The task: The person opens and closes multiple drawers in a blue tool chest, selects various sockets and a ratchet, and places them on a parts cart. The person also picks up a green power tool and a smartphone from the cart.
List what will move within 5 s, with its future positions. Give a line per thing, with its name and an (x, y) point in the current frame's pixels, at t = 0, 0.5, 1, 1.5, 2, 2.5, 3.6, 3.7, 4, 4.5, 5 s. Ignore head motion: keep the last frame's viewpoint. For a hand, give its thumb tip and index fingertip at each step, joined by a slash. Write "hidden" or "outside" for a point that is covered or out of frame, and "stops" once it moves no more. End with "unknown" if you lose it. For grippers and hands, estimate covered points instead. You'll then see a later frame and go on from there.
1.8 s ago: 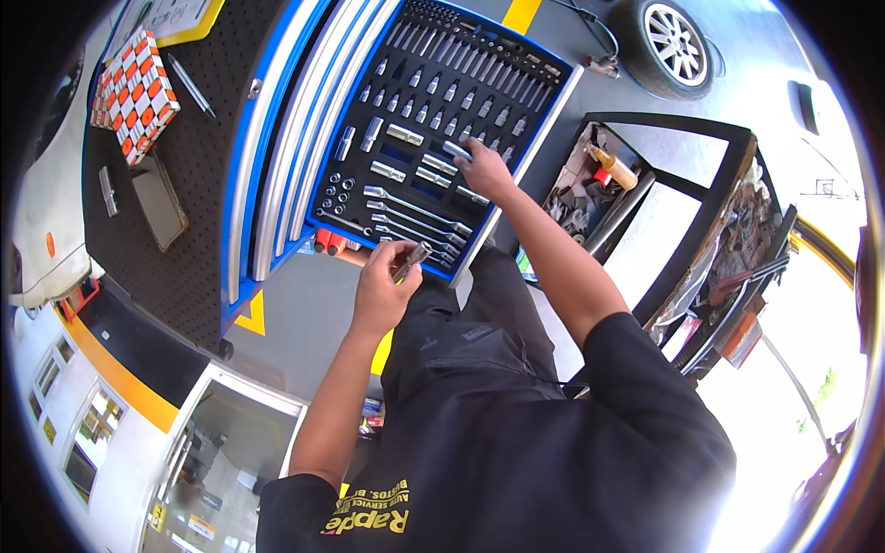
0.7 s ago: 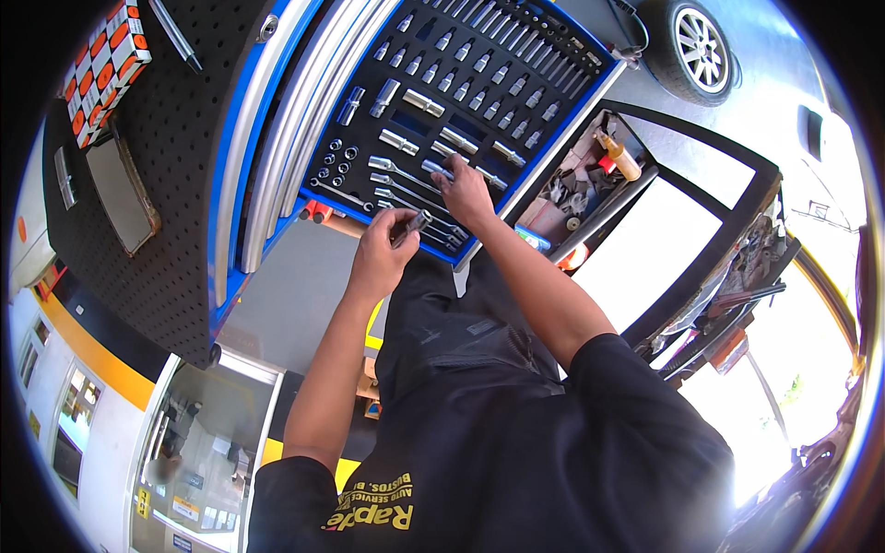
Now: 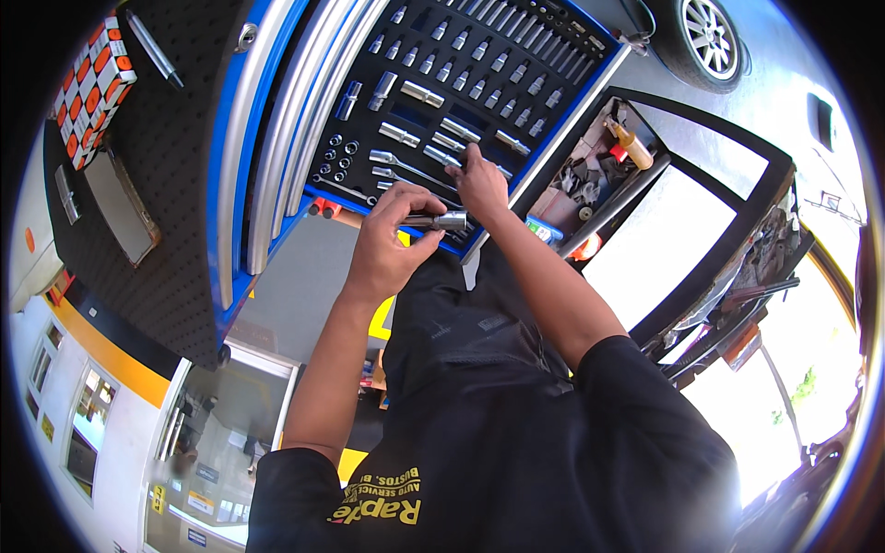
chrome deep socket: (440, 221) (454, 246) (475, 249) (479, 179) (479, 177) (481, 177) hidden hidden hidden hidden hidden
long steel spark plug socket: (66, 195) (66, 195) (66, 195) (66, 195) (66, 195) (66, 195) (73, 209) (72, 218) (270, 218) (428, 209) (438, 161)
left hand: (437, 235)/(439, 210) (438, 261)/(436, 257) (456, 260)/(456, 266) (443, 244)/(449, 223) (440, 252)/(442, 230) (430, 254)/(433, 234) (63, 247)/(76, 225) (64, 263)/(75, 237) (257, 266)/(238, 208) (307, 259)/(303, 221) (195, 305)/(192, 287)
right hand: (449, 167)/(467, 161) (447, 172)/(467, 170) (488, 233)/(467, 246) (487, 184)/(502, 185) (482, 186)/(500, 175) (499, 179)/(500, 175) (482, 176)/(483, 170) (479, 176)/(479, 170) (423, 210)/(405, 180) (446, 221)/(443, 185) (446, 160)/(447, 132)

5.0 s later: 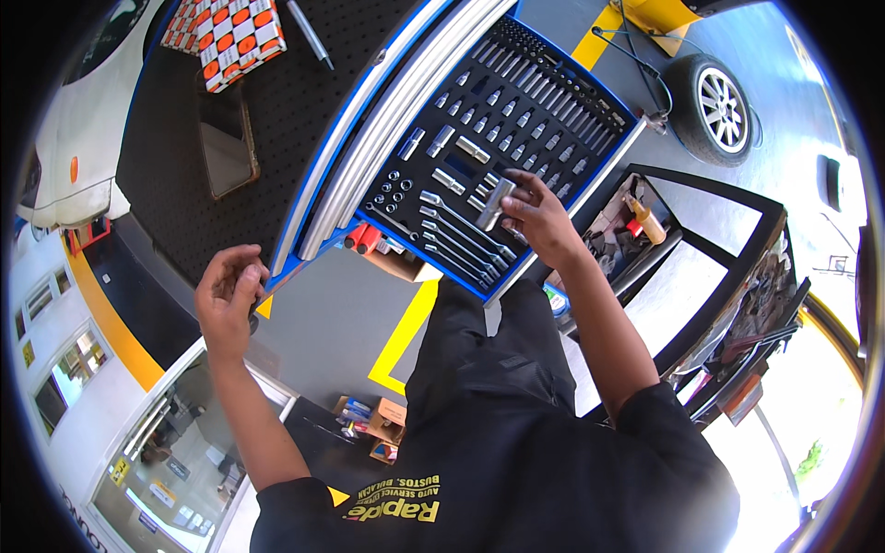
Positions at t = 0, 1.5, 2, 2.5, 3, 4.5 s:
long steel spark plug socket: (495, 203) hidden hidden hidden (593, 410) (598, 423)
left hand: (259, 269)/(258, 254) (277, 272)/(282, 263) (322, 278)/(337, 260) (519, 327)/(529, 305) (583, 384)/(592, 369) (645, 352)/(646, 341)
right hand: (502, 203)/(503, 182) (539, 202)/(537, 196) (589, 274)/(583, 266) (650, 410)/(645, 396) (575, 421)/(574, 418) (587, 430)/(581, 425)

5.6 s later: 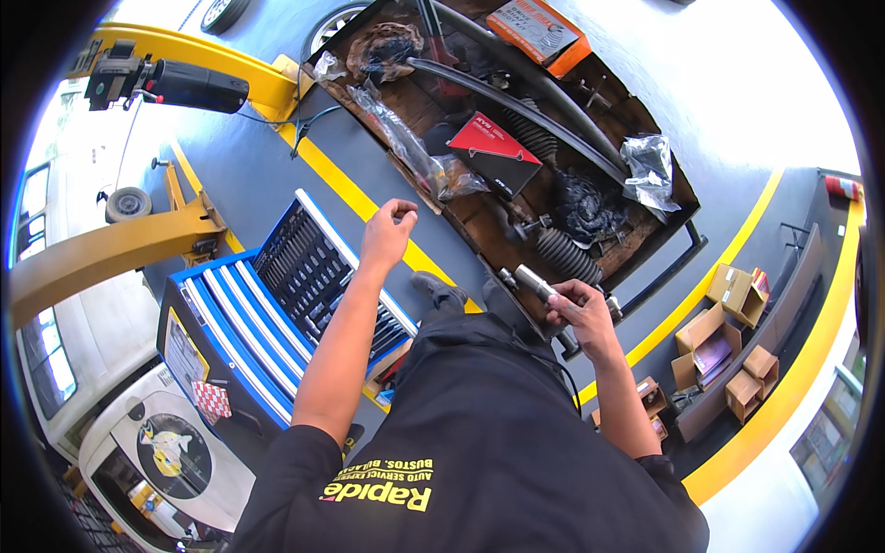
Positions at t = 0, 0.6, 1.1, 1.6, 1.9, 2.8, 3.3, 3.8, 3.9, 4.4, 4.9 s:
long steel spark plug socket: (538, 286) (510, 275) (492, 275) (496, 264) (506, 257) (382, 271) (379, 273) (365, 283) (366, 285) (370, 293) (408, 279)
blue drawer of ratchets and extensions: hidden hidden hidden hidden hidden (232, 386) (232, 386) (237, 377) (237, 378) (248, 371) (254, 394)
left hand: (412, 215)/(411, 211) (357, 289)/(360, 284) (355, 302)/(359, 297) (353, 296)/(357, 291) (361, 296)/(365, 292) (317, 356)/(317, 349) (277, 371)/(280, 362) (270, 380)/(272, 365) (272, 379)/(273, 364) (310, 339)/(308, 328) (343, 321)/(345, 311)
right hand: (550, 297)/(549, 294) (526, 286)/(525, 282) (509, 284)/(509, 281) (513, 274)/(511, 271) (526, 268)/(523, 264) (389, 268)/(395, 264) (383, 271)/(393, 266) (365, 283)/(376, 276) (367, 285)/(378, 278) (372, 293)/(384, 286) (415, 280)/(424, 274)

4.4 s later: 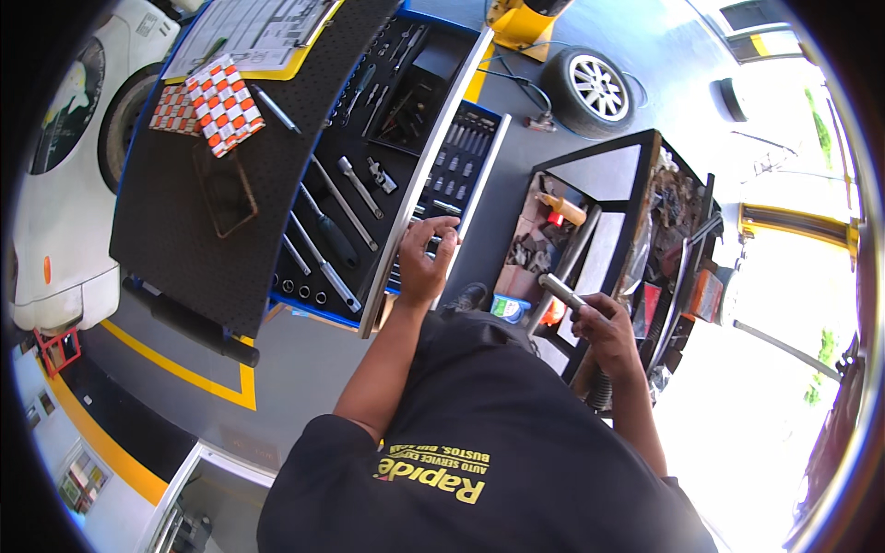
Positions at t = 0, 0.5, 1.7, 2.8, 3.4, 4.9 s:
long steel spark plug socket: (563, 293) (583, 315) (569, 291) (538, 249) (552, 252) (535, 265)
blue drawer of ratchets and extensions: (380, 169) (314, 185) stops
left hand: (450, 235)/(455, 223) (482, 260)/(484, 252) (377, 272)/(378, 270) (333, 236)/(331, 241) (366, 255)/(363, 247) (311, 241)/(324, 224)
right hand: (583, 305)/(577, 304) (598, 327)/(591, 325) (588, 303)/(580, 298) (561, 257)/(552, 251) (575, 265)/(566, 260) (564, 266)/(546, 278)

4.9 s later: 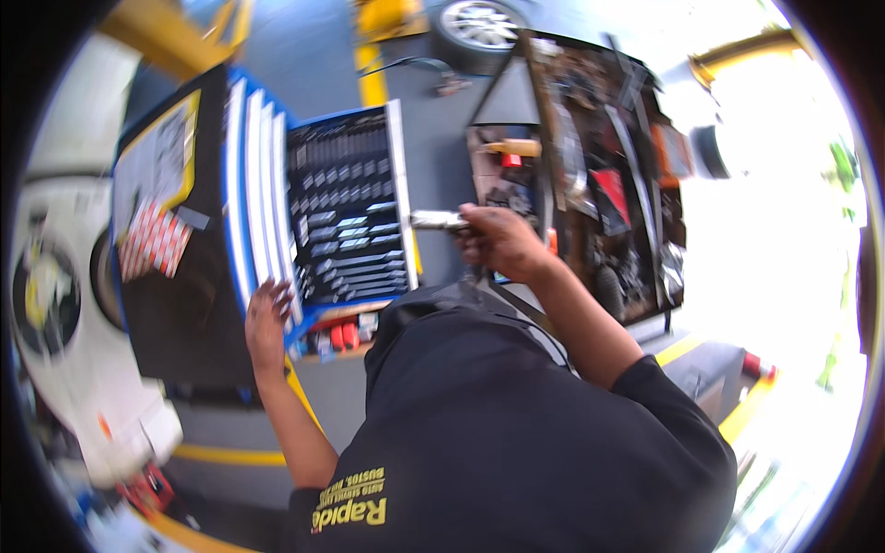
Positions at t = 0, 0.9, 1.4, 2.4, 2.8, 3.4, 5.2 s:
long steel spark plug socket: (438, 220) (607, 311) (629, 367) (613, 328) (606, 343) (612, 327) (654, 203)
greasy brown paper: hidden (573, 76) (573, 76) (572, 94) (573, 95) (600, 36) hidden
left hand: (261, 297)/(270, 278) (522, 167)/(518, 160) (543, 55)/(537, 55) (544, 65)/(538, 66) (560, 72)/(558, 69) (565, 14)/(579, 21) (635, 206)/(667, 185)
right hand: (466, 206)/(457, 225) (622, 325)/(613, 326) (636, 378)/(632, 379) (622, 346)/(616, 346) (615, 360)/(609, 359) (622, 346)/(615, 344) (667, 228)/(658, 234)

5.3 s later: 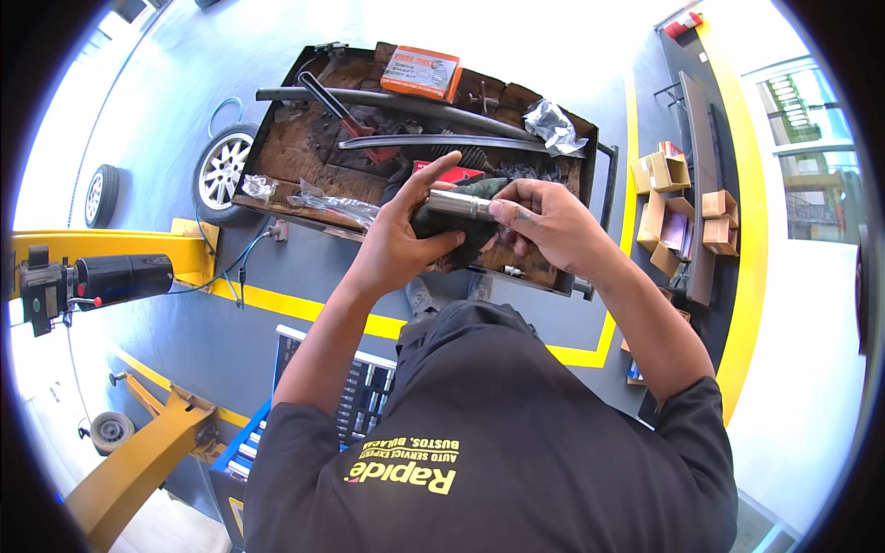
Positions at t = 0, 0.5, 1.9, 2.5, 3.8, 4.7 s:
long steel spark plug socket: (460, 206) (441, 197) (435, 213) (448, 224) (499, 250) (372, 365)
dark green rag: (463, 228) (443, 233) (430, 240) (435, 245) hidden (290, 140)
left hand: (464, 239)/(461, 166) (459, 228)/(453, 171) (445, 249)/(433, 183) (448, 255)/(433, 187) (481, 252)/(485, 219) (373, 381)/(362, 377)
right hand: (491, 206)/(495, 216) (468, 209)/(459, 182) (446, 228)/(447, 205) (453, 235)/(457, 216) (500, 245)/(492, 246) (291, 174)/(301, 159)

